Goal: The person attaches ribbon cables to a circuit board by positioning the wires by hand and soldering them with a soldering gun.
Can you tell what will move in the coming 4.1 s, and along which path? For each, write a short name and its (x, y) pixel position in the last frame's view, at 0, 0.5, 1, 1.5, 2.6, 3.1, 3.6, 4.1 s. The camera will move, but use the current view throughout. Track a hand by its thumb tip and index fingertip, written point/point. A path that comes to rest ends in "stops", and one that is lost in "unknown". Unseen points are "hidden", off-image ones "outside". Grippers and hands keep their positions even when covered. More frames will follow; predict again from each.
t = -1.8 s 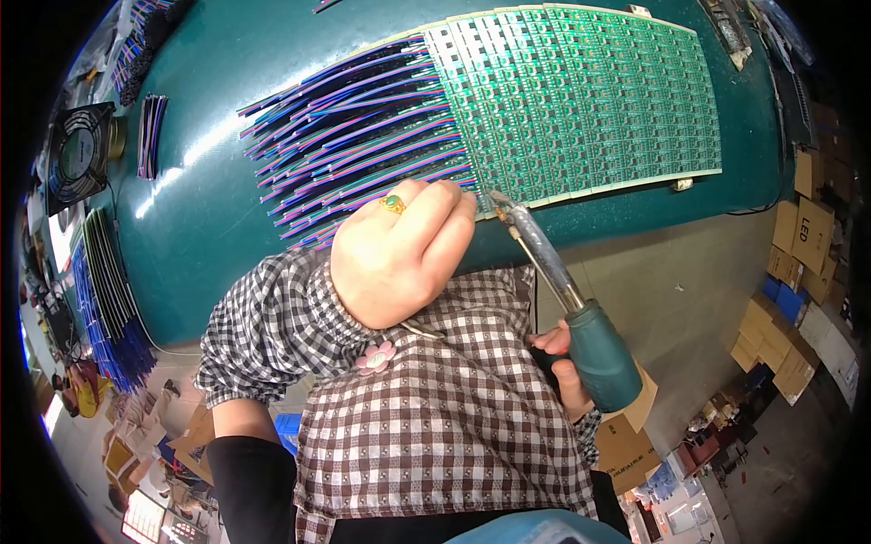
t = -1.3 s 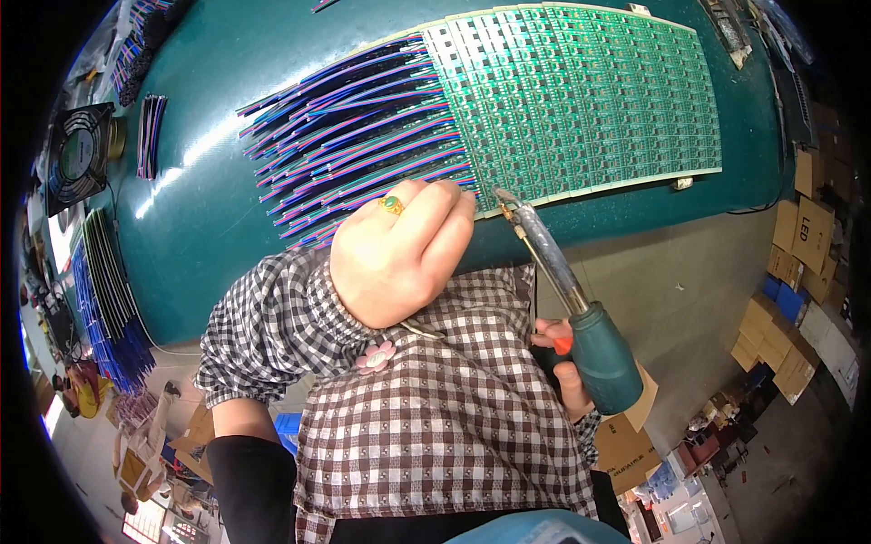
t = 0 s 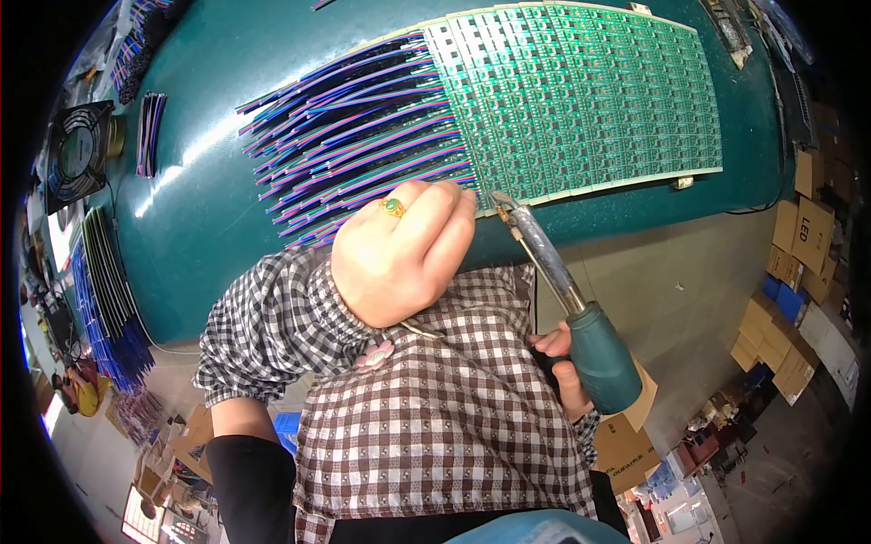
green soldering gun: (592, 335) (611, 323) (675, 276) (676, 266) (652, 310) (633, 320) (597, 336) (590, 334)
multicolored ribbon cable: (316, 239) (314, 236) (383, 235) (383, 235) hidden hidden hidden hidden
multicolored ribbon cable: hidden hidden outside outside (467, 203) hidden hidden hidden
left hand: (439, 231)/(465, 194) (439, 225)/(466, 191) (367, 27)/(379, 7) (349, 9)/(339, 4) (442, 212)/(453, 196) (433, 238)/(474, 197) (437, 230)/(469, 204) (439, 234)/(471, 202)
right hand: (538, 372)/(562, 321) (579, 366)/(569, 310) (663, 313)/(632, 256) (668, 300)/(634, 250) (642, 344)/(611, 288) (612, 359)/(591, 304) (565, 371)/(565, 323) (537, 370)/(564, 321)

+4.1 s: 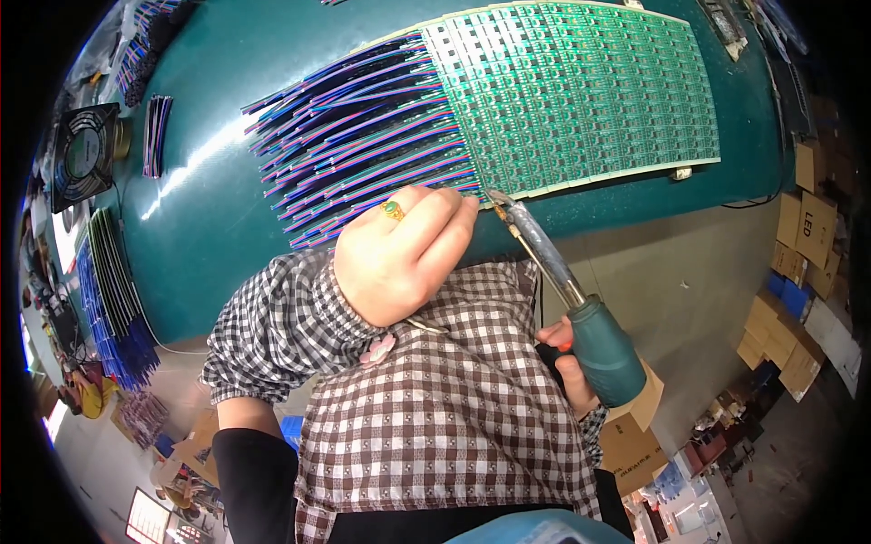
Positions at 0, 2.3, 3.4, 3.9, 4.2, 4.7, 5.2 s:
green soldering gun: (595, 329) (595, 332) (599, 333) (597, 332) (594, 332) (597, 334) (633, 319)
right hand: (543, 366)/(569, 317) (564, 365)/(569, 317) (558, 368)/(572, 317) (558, 368)/(571, 320) (560, 366)/(565, 313) (560, 374)/(565, 318) (614, 358)/(591, 302)

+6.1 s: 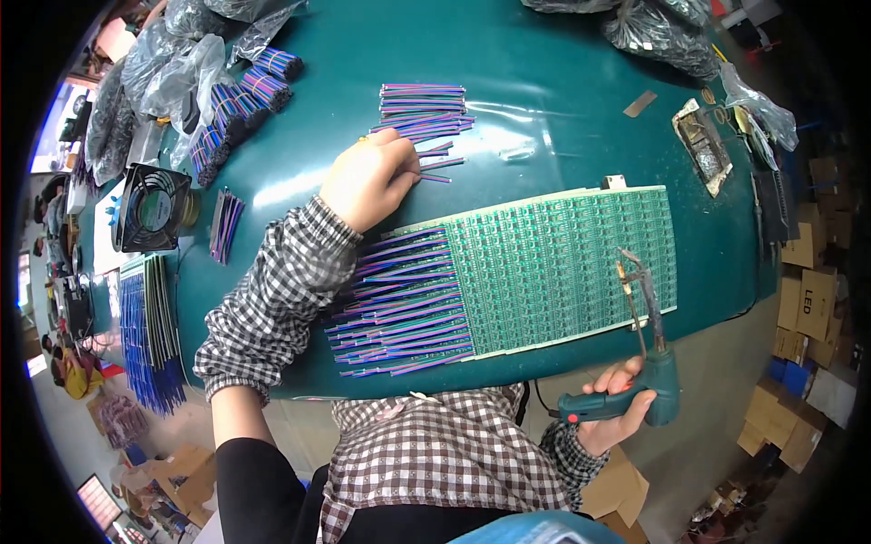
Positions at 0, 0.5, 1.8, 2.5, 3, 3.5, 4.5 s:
green soldering gun: (660, 371) (662, 395) (638, 394) (601, 398) (588, 401) stops
multicolored ribbon cable: (426, 177) (438, 212) hidden hidden hidden hidden hidden
left hand: (412, 179)/(408, 171) (424, 208)/(420, 195) (450, 311)/(469, 281) (453, 317)/(470, 289) stops
right hand: (657, 396)/(630, 361) (656, 430)/(630, 386) (618, 432)/(604, 383) (564, 432)/(571, 384) (538, 434)/(565, 393) stops

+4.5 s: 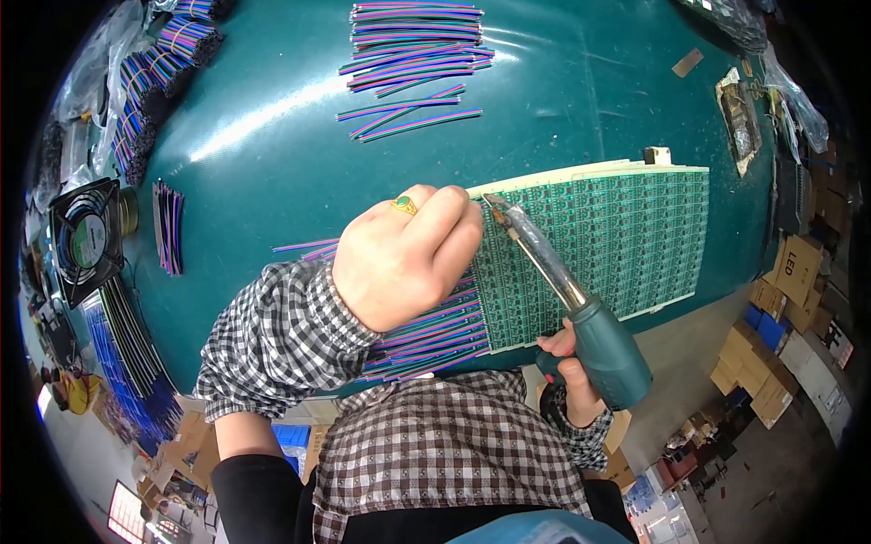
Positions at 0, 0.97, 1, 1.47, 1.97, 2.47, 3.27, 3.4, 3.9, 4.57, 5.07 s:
right hand: (544, 367)/(573, 316) (551, 371)/(570, 322) (550, 371)/(571, 324) (546, 372)/(570, 324) (551, 372)/(573, 329) (562, 375)/(569, 322) (560, 375)/(568, 319) (558, 374)/(568, 318) (550, 372)/(566, 331) (552, 372)/(567, 328) (545, 371)/(563, 331)

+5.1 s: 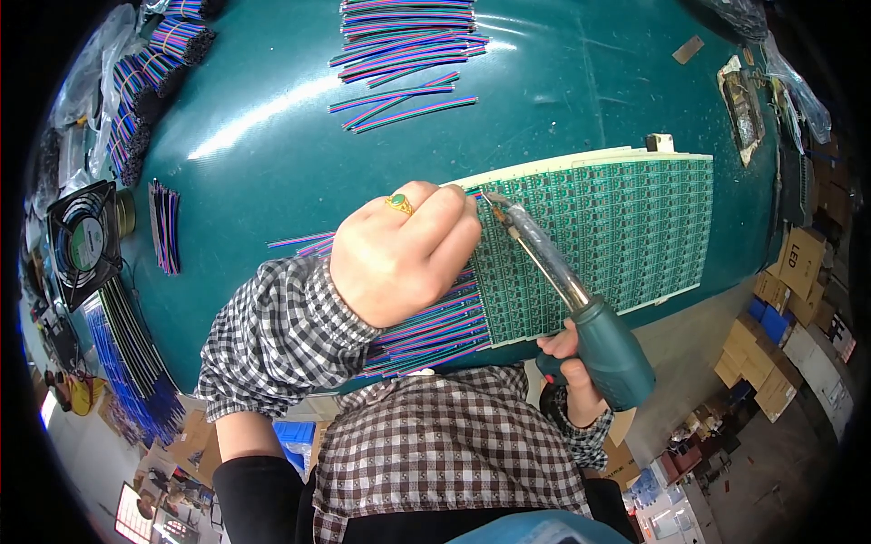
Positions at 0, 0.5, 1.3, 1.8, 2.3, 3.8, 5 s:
green soldering gun: (597, 330) (605, 334) (595, 332) (604, 334) (650, 328) (639, 325) (603, 330)
multicolored ribbon cable: (472, 193) (472, 194) (472, 195) (473, 193) (349, 227) stops
multicolored ribbon cable: (415, 113) (415, 113) (415, 113) (415, 113) (415, 113) (317, 255) (317, 256)
right hand: (550, 367)/(568, 327) (555, 369)/(575, 326) (546, 369)/(567, 323) (563, 368)/(574, 329) (630, 361)/(612, 307) (623, 364)/(607, 309) (567, 368)/(575, 312)

